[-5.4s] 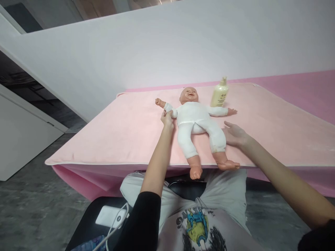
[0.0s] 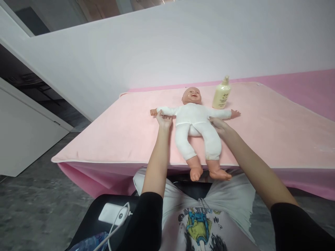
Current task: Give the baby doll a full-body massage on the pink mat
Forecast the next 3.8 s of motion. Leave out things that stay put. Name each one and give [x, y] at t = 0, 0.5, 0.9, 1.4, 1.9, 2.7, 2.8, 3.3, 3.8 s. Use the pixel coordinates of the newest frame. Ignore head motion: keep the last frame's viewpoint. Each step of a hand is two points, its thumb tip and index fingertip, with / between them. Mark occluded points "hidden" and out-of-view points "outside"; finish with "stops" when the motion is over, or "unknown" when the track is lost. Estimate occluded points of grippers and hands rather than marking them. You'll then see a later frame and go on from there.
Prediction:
left hand: [161, 110]/[163, 110] [168, 109]/[170, 109] [156, 109]/[161, 108] [154, 109]/[151, 108] [154, 109]/[153, 110] [146, 109]/[154, 108] [149, 109]/[154, 109] [156, 108]/[154, 109] [147, 109]/[154, 109]
right hand: [203, 121]/[201, 114] [210, 116]/[209, 112] [236, 108]/[235, 107] [233, 108]/[233, 107] [229, 107]/[233, 106] [246, 102]/[233, 106] [243, 103]/[233, 107] [228, 107]/[230, 107] [239, 107]/[232, 107]

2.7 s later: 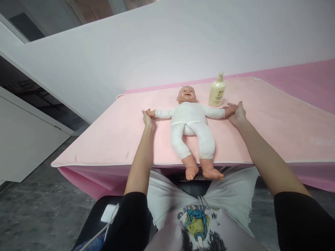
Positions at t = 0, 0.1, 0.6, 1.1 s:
left hand: [142, 110]/[150, 109] [145, 109]/[150, 109] [152, 109]/[150, 110] [143, 110]/[150, 110]
right hand: [242, 98]/[229, 103] [239, 99]/[229, 104] [224, 104]/[225, 104] [234, 103]/[228, 104]

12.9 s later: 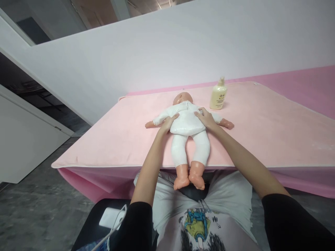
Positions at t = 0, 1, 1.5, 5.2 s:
left hand: [179, 113]/[177, 113] [180, 113]/[178, 113] [179, 113]/[178, 113] [149, 117]/[136, 117]
right hand: [195, 112]/[196, 111] [195, 112]/[197, 111] [195, 113]/[196, 111] [182, 129]/[185, 127]

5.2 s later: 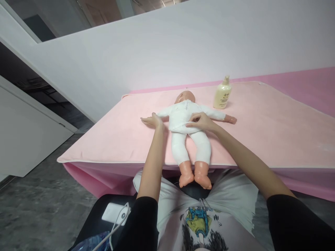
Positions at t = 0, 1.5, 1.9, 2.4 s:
left hand: [153, 115]/[140, 114] [180, 113]/[175, 119] [181, 115]/[180, 113] [185, 122]/[184, 122]
right hand: [185, 127]/[189, 126] [192, 113]/[191, 115] [187, 129]/[190, 126] [190, 114]/[191, 116]

